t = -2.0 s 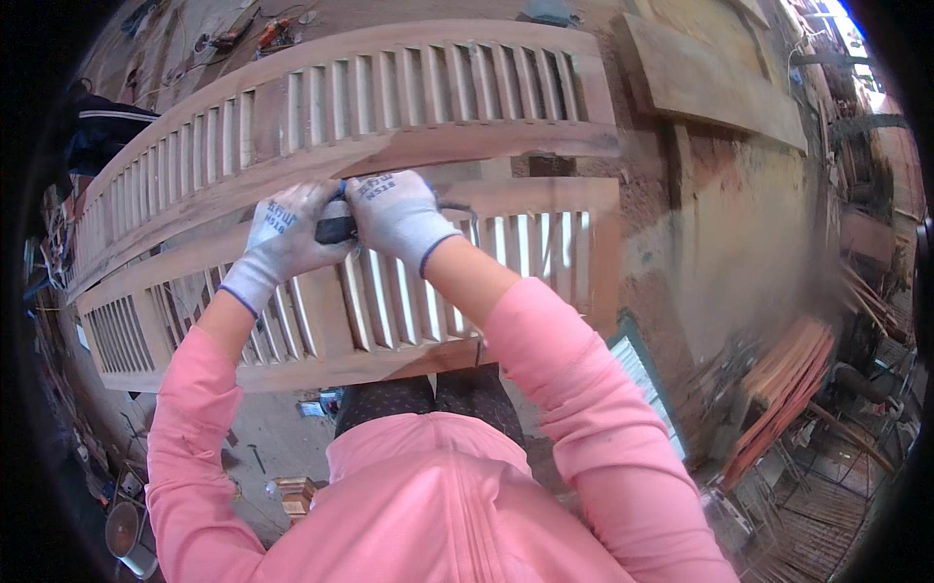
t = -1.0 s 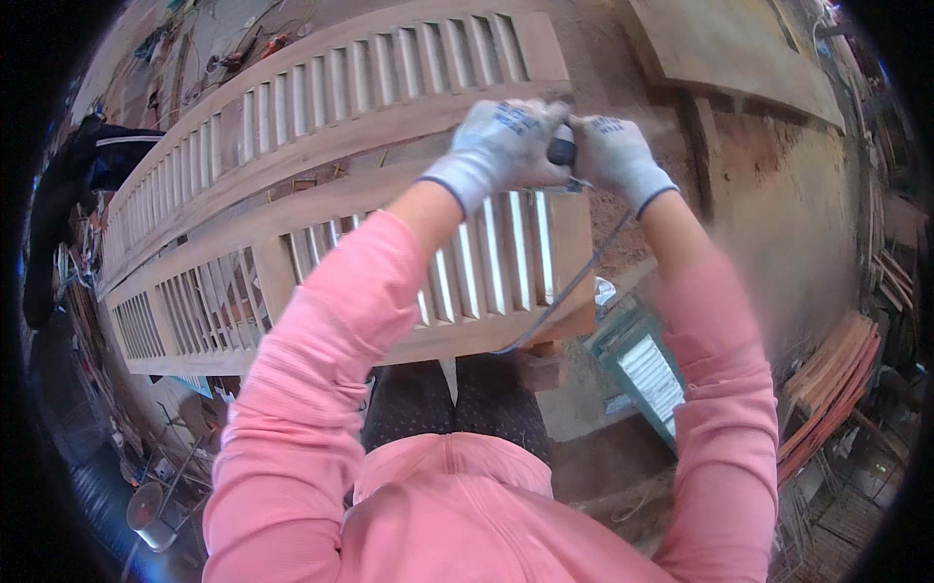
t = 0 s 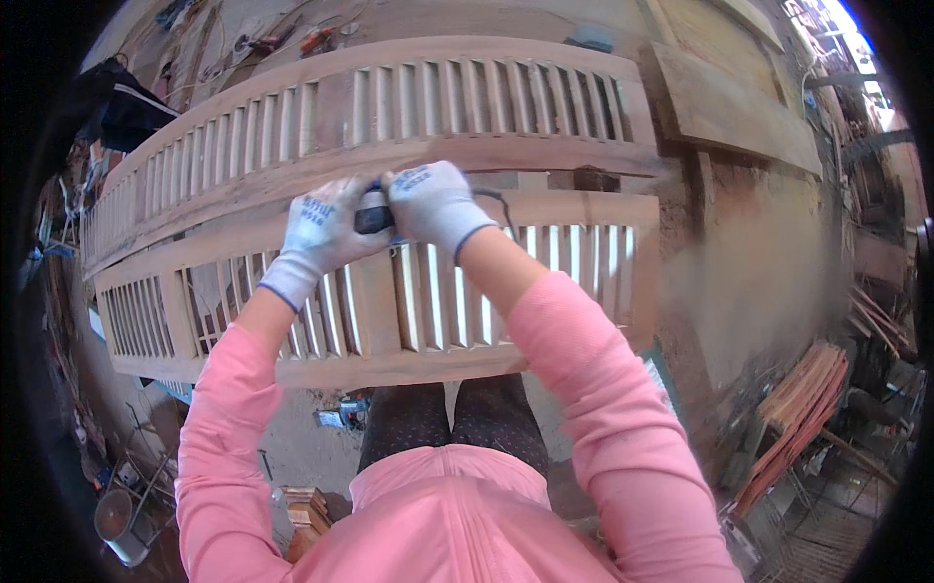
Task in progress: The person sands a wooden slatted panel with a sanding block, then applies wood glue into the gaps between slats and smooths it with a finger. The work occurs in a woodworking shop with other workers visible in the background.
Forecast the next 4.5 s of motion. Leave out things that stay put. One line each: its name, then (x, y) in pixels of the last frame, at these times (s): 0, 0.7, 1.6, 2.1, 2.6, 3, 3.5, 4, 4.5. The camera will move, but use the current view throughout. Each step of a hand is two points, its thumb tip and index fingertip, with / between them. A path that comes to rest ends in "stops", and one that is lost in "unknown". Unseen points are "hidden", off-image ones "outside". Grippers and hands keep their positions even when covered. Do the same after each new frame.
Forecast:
blue corded electric sander: (375, 216) (598, 201) (538, 196) (398, 219) (582, 194) (640, 197) (551, 189) (378, 216) (546, 212)
left hand: (387, 230)/(374, 180) (609, 216)/(610, 175) (550, 215)/(549, 171) (413, 236)/(410, 187) (595, 210)/(593, 168) (658, 205)/(654, 162) (568, 200)/(564, 153) (392, 234)/(385, 184) (553, 230)/(557, 188)
right hand: (399, 209)/(399, 191) (613, 202)/(607, 190) (554, 198)/(553, 180) (425, 211)/(424, 199) (596, 193)/(588, 182) (655, 190)/(652, 174) (573, 182)/(564, 167) (409, 208)/(405, 197) (564, 211)/(558, 205)

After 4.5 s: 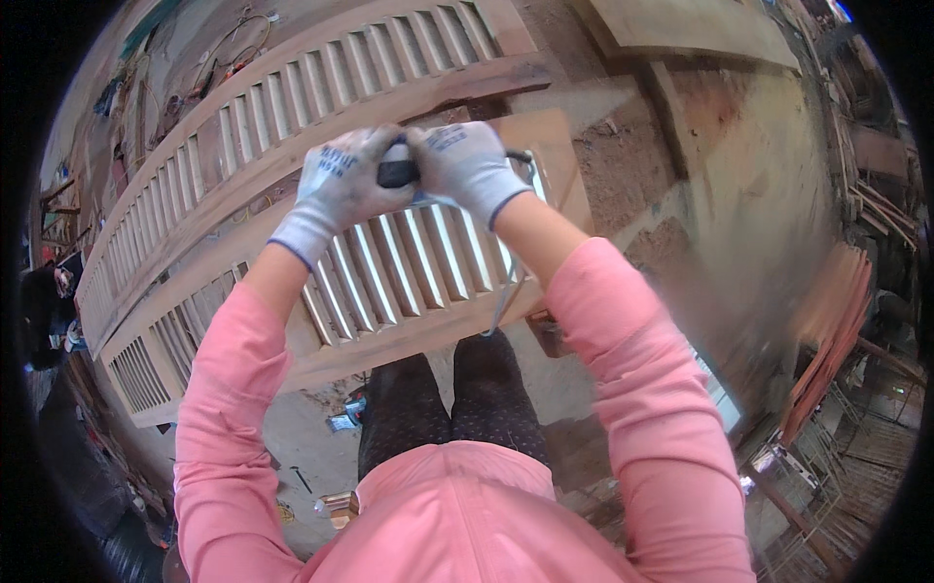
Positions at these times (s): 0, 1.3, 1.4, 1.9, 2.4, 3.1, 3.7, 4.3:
blue corded electric sander: (398, 169) (345, 187) (327, 197) (246, 258) (419, 160) (518, 141) (292, 219) (274, 226)
left hand: (406, 185)/(398, 139) (346, 199)/(334, 157) (329, 209)/(315, 167) (260, 268)/(240, 228) (424, 178)/(416, 127) (532, 154)/(528, 107) (293, 235)/(281, 192) (283, 237)/(270, 194)
right hand: (423, 160)/(421, 156) (366, 173)/(369, 161) (351, 181)/(352, 169) (267, 238)/(267, 229) (441, 149)/(438, 140) (530, 137)/(536, 127) (310, 208)/(314, 191) (296, 210)/(297, 199)

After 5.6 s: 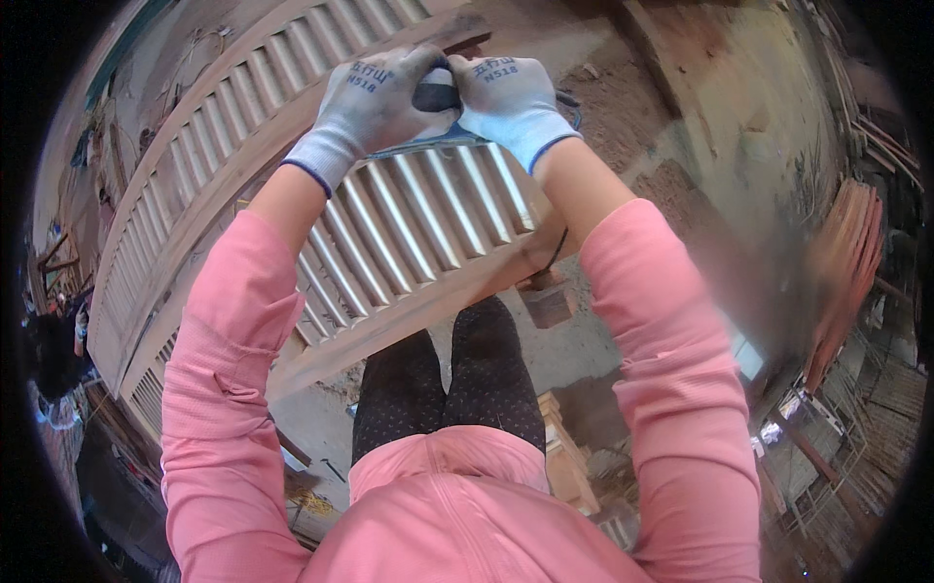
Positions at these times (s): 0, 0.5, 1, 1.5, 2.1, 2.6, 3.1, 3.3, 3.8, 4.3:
blue corded electric sander: (435, 105) (256, 210) (214, 319) (321, 348) (517, 258) (528, 143) (537, 132) (583, 197) (531, 89) (521, 222)
left hand: (447, 109)/(437, 60) (261, 221)/(243, 182) (227, 330)/(202, 297) (336, 387)/(315, 339) (582, 287)/(575, 238) (561, 211)/(522, 158) (438, 346)/(431, 334) (360, 358)/(355, 344) (320, 377)/(323, 360) (320, 359)/(327, 340)
right hand: (459, 92)/(459, 78) (273, 192)/(274, 177) (226, 301)/(226, 292) (342, 355)/(338, 328) (584, 264)/(578, 239) (558, 175)/(552, 151) (548, 171)/(553, 171) (581, 235)/(588, 231) (544, 121)/(550, 125) (564, 263)/(547, 204)

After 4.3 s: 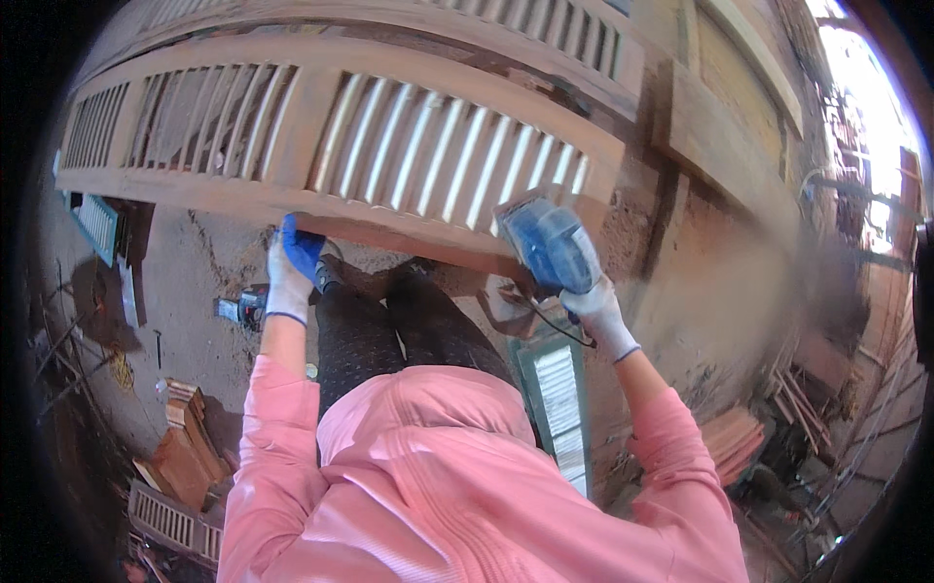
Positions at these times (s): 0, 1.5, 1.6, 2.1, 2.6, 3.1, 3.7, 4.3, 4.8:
blue corded electric sander: (549, 245) (295, 155) (299, 119) (308, 147) (156, 197) (143, 195) (464, 254) (502, 256) (293, 161)
left hand: (280, 219)/(295, 210) (296, 164)/(298, 114) (311, 120)/(311, 70) (200, 255)/(184, 240) (141, 192)/(135, 174) (125, 183)/(126, 168) (340, 241)/(303, 191) (248, 237)/(228, 197) (226, 187)/(206, 161)
right hand: (560, 293)/(571, 248) (278, 217)/(290, 186) (271, 163)/(305, 142) (297, 195)/(323, 168) (174, 219)/(186, 163) (151, 212)/(167, 167) (462, 312)/(478, 283) (507, 306)/(520, 283) (323, 190)/(343, 139)

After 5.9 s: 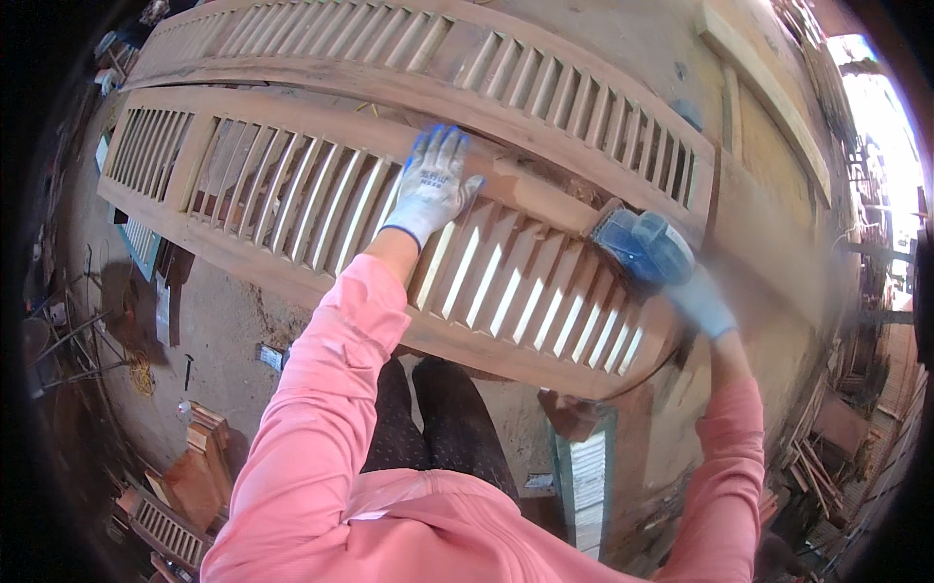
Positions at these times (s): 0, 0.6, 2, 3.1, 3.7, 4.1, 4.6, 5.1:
blue corded electric sander: (642, 246) (518, 179) (323, 107) (210, 89) (175, 179) (161, 236) (183, 140) (181, 147)
left hand: (474, 179)/(458, 133) (310, 129)/(305, 100) (356, 75)/(350, 80) (215, 55)/(218, 56) (174, 134)/(182, 130) (166, 197)/(170, 186) (196, 105)/(206, 92) (193, 114)/(201, 101)
right hand: (666, 286)/(670, 275) (556, 213)/(577, 199) (369, 132)/(377, 116) (243, 91)/(252, 81) (171, 202)/(193, 177) (153, 255)/(190, 218) (174, 153)/(204, 140) (169, 164)/(202, 149)

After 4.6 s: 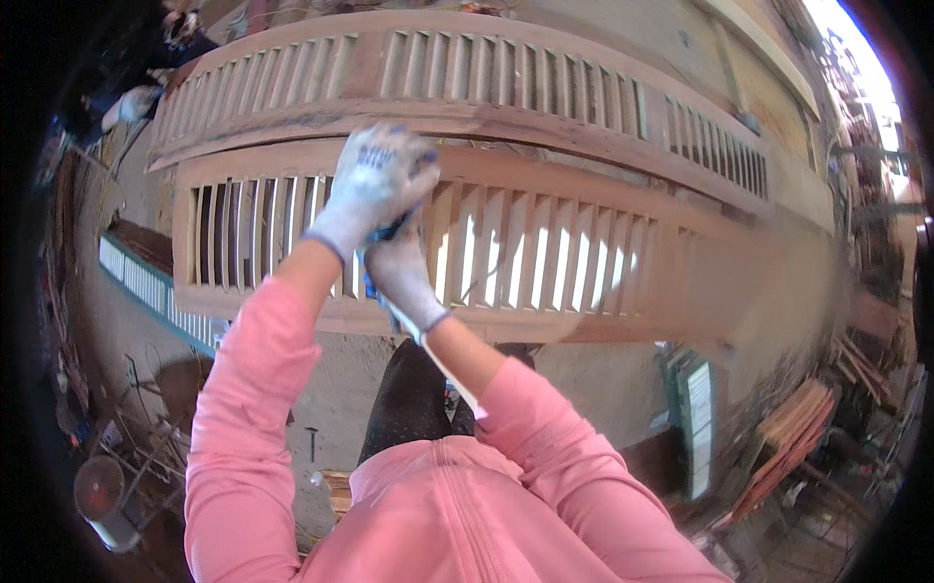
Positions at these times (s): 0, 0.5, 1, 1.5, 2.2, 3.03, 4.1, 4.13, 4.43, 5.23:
blue corded electric sander: (388, 219) (391, 228) (451, 311) (520, 336) (657, 327) (655, 248) (613, 344) (602, 345) (446, 336) (292, 319)
left hand: (428, 174)/(423, 155) (425, 186)/(421, 167) (508, 366)/(512, 341) (557, 384)/(570, 342) (703, 362)/(702, 338) (518, 359)/(513, 328) (338, 421)/(333, 411) (337, 427)/(333, 418) (331, 463)/(330, 457) (398, 493)/(401, 485)
right hand: (364, 236)/(395, 211) (368, 253)/(402, 223) (448, 388)/(460, 371) (544, 374)/(554, 346) (685, 356)/(689, 336) (673, 282)/(677, 266) (608, 374)/(611, 377) (599, 375)/(603, 377) (461, 378)/(468, 341) (324, 336)/(325, 311)

